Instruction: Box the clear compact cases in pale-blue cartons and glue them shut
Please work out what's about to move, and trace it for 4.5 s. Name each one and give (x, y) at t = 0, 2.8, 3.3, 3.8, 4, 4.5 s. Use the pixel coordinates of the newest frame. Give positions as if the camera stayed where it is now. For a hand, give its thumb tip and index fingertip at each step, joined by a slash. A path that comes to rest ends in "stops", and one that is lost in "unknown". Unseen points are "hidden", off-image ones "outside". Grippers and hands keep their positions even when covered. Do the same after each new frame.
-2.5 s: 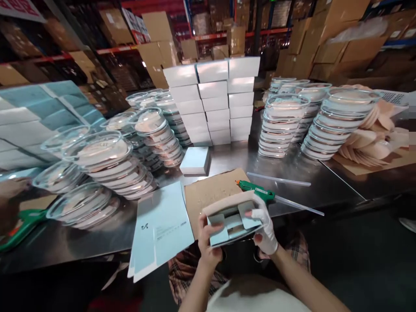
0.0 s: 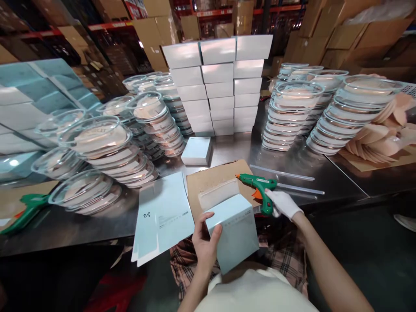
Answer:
pale-blue carton: (233, 231) (224, 146) stops
pale-blue carton: (164, 212) (160, 217) (216, 239) (222, 262) (236, 228) (245, 229)
left hand: (217, 221)/(212, 215) (141, 221)/(132, 226) (204, 236)/(204, 228) (222, 276)/(223, 243) (234, 246)/(221, 223) (233, 247)/(220, 228)
right hand: (263, 188)/(263, 197) (249, 205)/(243, 202) (236, 213)/(233, 206) (267, 253)/(253, 250) (263, 241)/(271, 204) (261, 218)/(271, 206)

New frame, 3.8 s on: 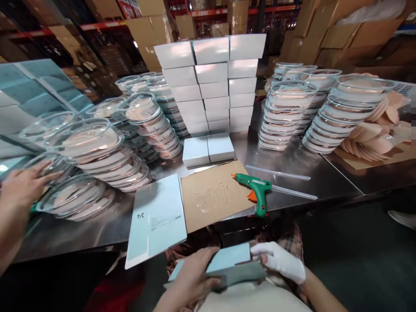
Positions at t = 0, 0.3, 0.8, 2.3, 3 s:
green hot glue gun: (254, 186) (254, 186) (254, 186) (266, 214) (253, 181)
pale-blue carton: (220, 267) (234, 231) (243, 231) (235, 236) (239, 237)
left hand: (219, 282)/(220, 247) (231, 250)/(218, 227) (230, 252)/(217, 232) (229, 227)/(223, 219) (226, 230)/(220, 221)
right hand: (265, 256)/(251, 253) (260, 245)/(268, 206) (258, 221)/(268, 208) (261, 228)/(264, 227) (254, 196)/(254, 193)

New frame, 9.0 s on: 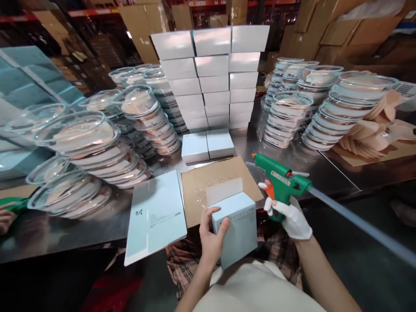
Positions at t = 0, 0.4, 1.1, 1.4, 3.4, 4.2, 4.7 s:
green hot glue gun: (281, 179) (256, 223) (282, 196) (257, 182) (252, 179) stops
pale-blue carton: (234, 227) (241, 230) (235, 229) (236, 229) (243, 138) stops
left hand: (226, 220)/(219, 213) (234, 219)/(227, 212) (223, 220)/(216, 214) (219, 220)/(213, 214) (146, 210)/(135, 207) (217, 158)/(211, 145) (144, 216)/(131, 219)
right hand: (270, 200)/(268, 196) (253, 238)/(260, 238) (271, 206)/(268, 205) (263, 184)/(261, 192) (248, 131)/(252, 130) (236, 146)/(235, 137) (245, 215)/(239, 214)

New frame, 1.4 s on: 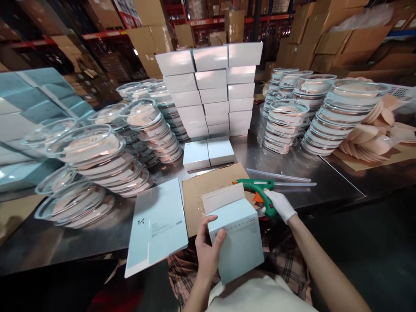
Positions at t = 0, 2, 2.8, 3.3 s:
pale-blue carton: (236, 237) (243, 144) stops
left hand: (219, 228)/(214, 221) (147, 218)/(137, 215) (217, 164)/(212, 152) (145, 224)/(132, 227)
right hand: (263, 190)/(263, 198) (247, 138)/(252, 136) (236, 152)/(235, 144) (246, 223)/(240, 222)

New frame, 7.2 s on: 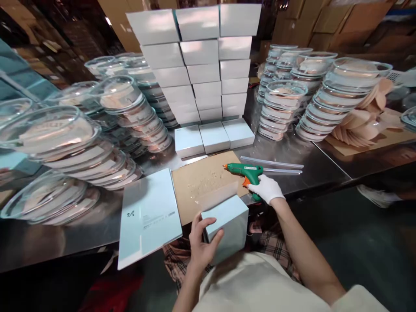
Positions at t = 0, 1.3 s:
green hot glue gun: (246, 172) (260, 203)
left hand: (218, 230)/(213, 224) (226, 221)/(220, 215)
right hand: (248, 186)/(255, 186) (254, 218)/(260, 219)

